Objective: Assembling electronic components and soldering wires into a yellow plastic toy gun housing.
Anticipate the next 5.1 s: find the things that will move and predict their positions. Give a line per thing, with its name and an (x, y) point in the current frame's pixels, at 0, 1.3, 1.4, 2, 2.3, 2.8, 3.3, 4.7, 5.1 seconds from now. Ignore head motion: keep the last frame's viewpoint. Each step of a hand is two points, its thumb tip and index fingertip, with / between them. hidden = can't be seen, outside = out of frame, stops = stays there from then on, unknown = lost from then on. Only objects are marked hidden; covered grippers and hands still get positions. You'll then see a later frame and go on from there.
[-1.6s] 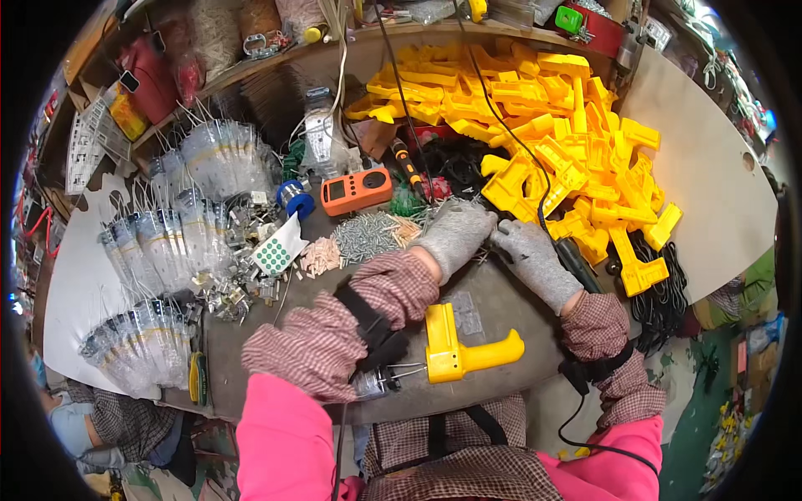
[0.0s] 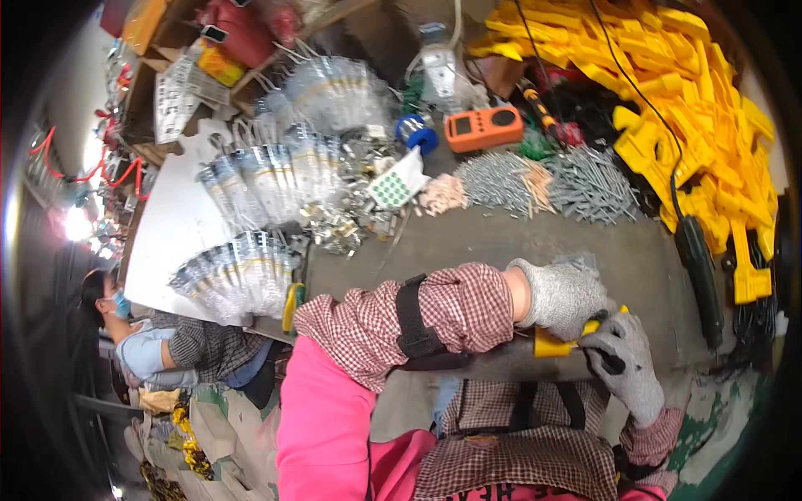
yellow plastic gun housing: (560, 338) (537, 320) (545, 315) (539, 317) (531, 318) (525, 324) (528, 325) (521, 305) (506, 309)
dark green electric screwdriver: (698, 276) (698, 276) (698, 276) (701, 263) (705, 264) (641, 289) (635, 287) (639, 300) (623, 301)
left hand: (573, 331)/(589, 317) (494, 357)/(502, 307) (496, 358)/(503, 304) (498, 359)/(503, 306) (492, 357)/(497, 304) (492, 361)/(496, 307) (494, 356)/(502, 304) (462, 346)/(485, 325) (464, 350)/(476, 329)
right hand: (595, 358)/(586, 343) (554, 343)/(561, 310) (554, 342)/(562, 308) (702, 283)/(722, 259) (726, 263)/(710, 221) (690, 272)/(675, 252) (690, 270)/(674, 249) (693, 288)/(677, 260) (688, 286)/(660, 272)

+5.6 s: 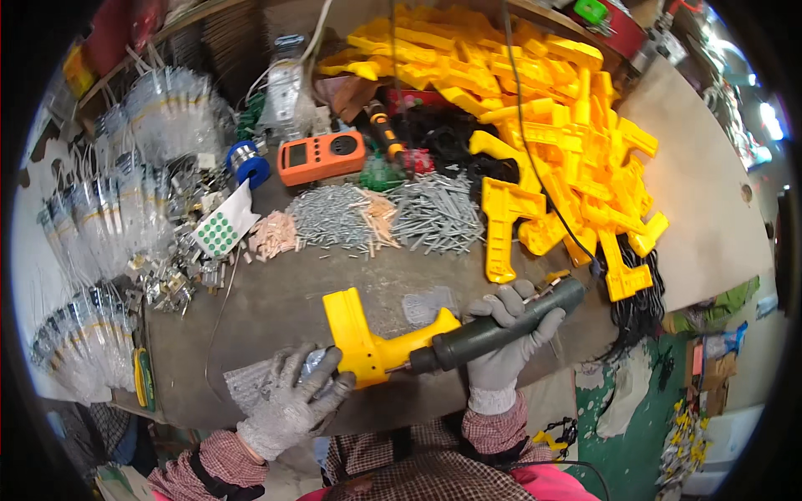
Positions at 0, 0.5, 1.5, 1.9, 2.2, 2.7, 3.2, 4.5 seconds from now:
yellow plastic gun housing: (368, 349) (376, 376) (377, 367) (376, 368) (368, 372) (337, 383) (341, 404) (334, 404)
bubble-wrapped metal heating plate: (263, 380) (260, 381) (266, 381) (260, 385) (258, 391) (251, 386) (252, 384) (246, 389)
dark green electric screwdriver: (495, 331) (560, 291) (573, 297) stops
red and green indicator wires: hidden hidden hidden hidden hidden (414, 330) (414, 376) (419, 379)
left hand: (328, 402)/(337, 381) (331, 371)/(349, 343) (370, 396)/(369, 355) (367, 397)/(363, 354) (373, 404)/(368, 359) (340, 350)/(340, 337) (353, 360)/(347, 346) (343, 356)/(341, 340)
right hand: (564, 310)/(534, 294) (573, 311)/(571, 273) (407, 195)/(402, 182) (402, 166)/(400, 155) (430, 186)/(420, 171) (396, 353)/(387, 340) (411, 370)/(391, 352) (416, 376)/(388, 359)

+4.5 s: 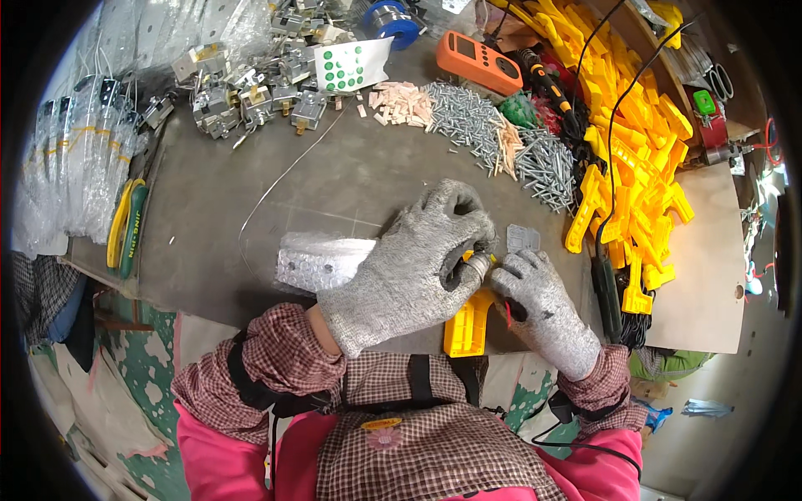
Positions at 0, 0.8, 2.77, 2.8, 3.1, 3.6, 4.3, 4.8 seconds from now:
yellow plastic gun housing: (472, 309) (488, 302) (504, 299) stops
red and green indicator wires: (508, 309) (487, 239) (464, 246) (466, 247) (473, 254) (476, 255) (477, 258) (470, 256)
left hand: (467, 259)/(479, 241) (430, 318)/(472, 303) (448, 240)/(439, 178) (448, 239)/(439, 178) (446, 251)/(449, 196) (452, 254)/(446, 242) (461, 263)/(437, 285) (453, 244)/(430, 249)
right hand: (501, 306)/(486, 280) (493, 264)/(476, 247) (479, 256)/(480, 240) (475, 257)/(477, 240) (458, 265)/(464, 249) (462, 268)/(470, 255) stops

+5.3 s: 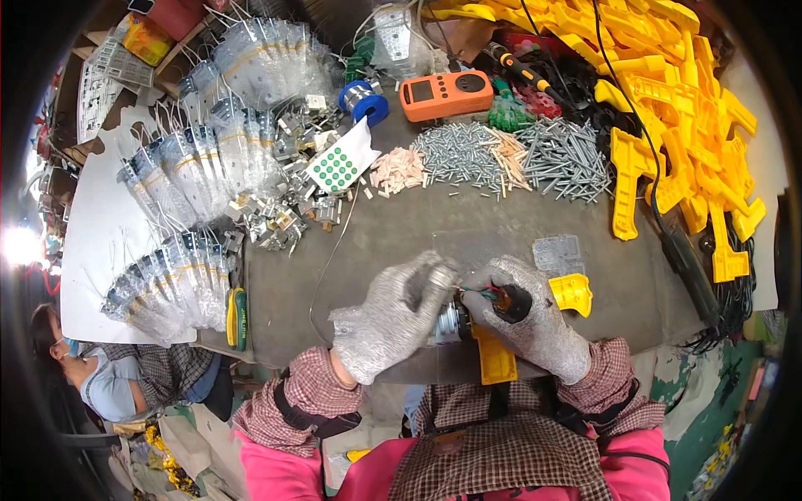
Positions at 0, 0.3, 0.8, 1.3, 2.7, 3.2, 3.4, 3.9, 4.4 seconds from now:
short pale insulating sleeve: hidden hidden hidden (433, 272) hidden (457, 287) stops
left hand: (452, 290)/(445, 284) (455, 284)/(444, 277) (377, 198)/(376, 188) (425, 290)/(431, 274) (450, 316)/(457, 298) (461, 298)/(462, 288) (452, 279)/(448, 270) (479, 199)/(492, 190) (489, 186)/(504, 172)
right hand: (469, 306)/(473, 293) (472, 310)/(473, 292) (471, 312)/(470, 296) (470, 311)/(472, 295) (475, 317)/(474, 297) (480, 308)/(483, 294) (563, 221)/(562, 202) (630, 141)/(628, 117) (737, 260)/(748, 259)

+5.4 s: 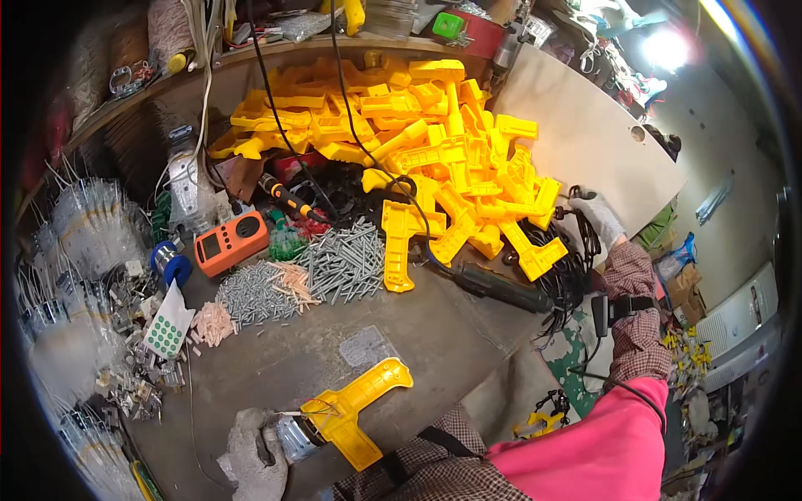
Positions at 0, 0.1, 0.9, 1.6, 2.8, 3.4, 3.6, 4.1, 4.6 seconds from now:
black power cord: (580, 225) (595, 207) (427, 269) (385, 276) (387, 278) stops
long pale insulating sleeve: hidden hidden hidden hidden hidden (274, 362) (277, 365) (288, 372) (291, 358)
left hand: (267, 430)/(270, 423) (270, 428)/(273, 421) (278, 437)/(277, 425) (286, 381)/(287, 368) (300, 366)/(301, 356) (289, 365)/(286, 353) (294, 371)/(291, 354) (310, 380)/(307, 360) (300, 361)/(293, 334)
right hand: (570, 210)/(570, 205) (582, 182)/(587, 177) (424, 250)/(423, 214) (351, 343)/(332, 320) (319, 342)/(315, 348) (318, 369)/(316, 374) (318, 372)/(320, 374) (325, 366)/(324, 369) (324, 363)/(304, 345)

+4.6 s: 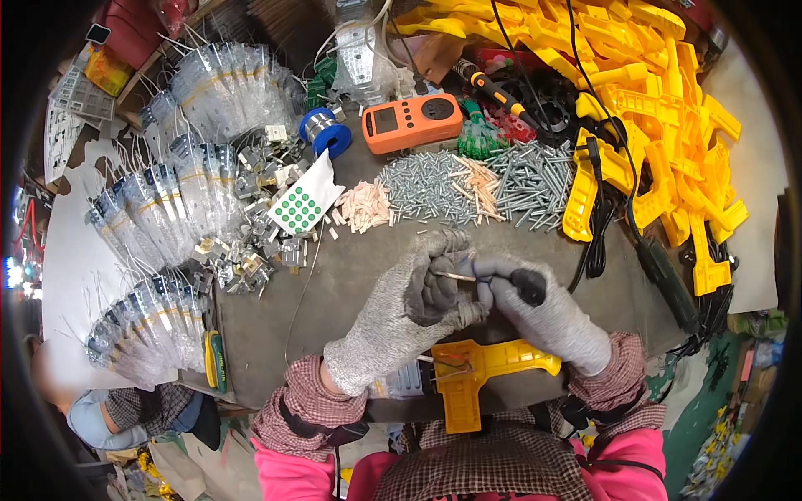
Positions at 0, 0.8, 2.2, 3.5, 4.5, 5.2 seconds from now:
black power cord: (598, 232) (594, 234) (582, 273) (585, 264) (572, 274) (568, 277)
long pale insulating sleeve: (454, 277) hidden (430, 340) (430, 337) (436, 332) hidden
left hand: (468, 287)/(471, 252) (468, 305)/(455, 310) (445, 393)/(445, 371) (437, 365)/(440, 353) (429, 361)/(419, 332) (446, 367)/(442, 345)
right hand: (486, 293)/(469, 265) (469, 328)/(462, 312) (463, 341)/(460, 342) (486, 330)/(466, 310) (468, 349)/(467, 345) (461, 356)/(461, 348)

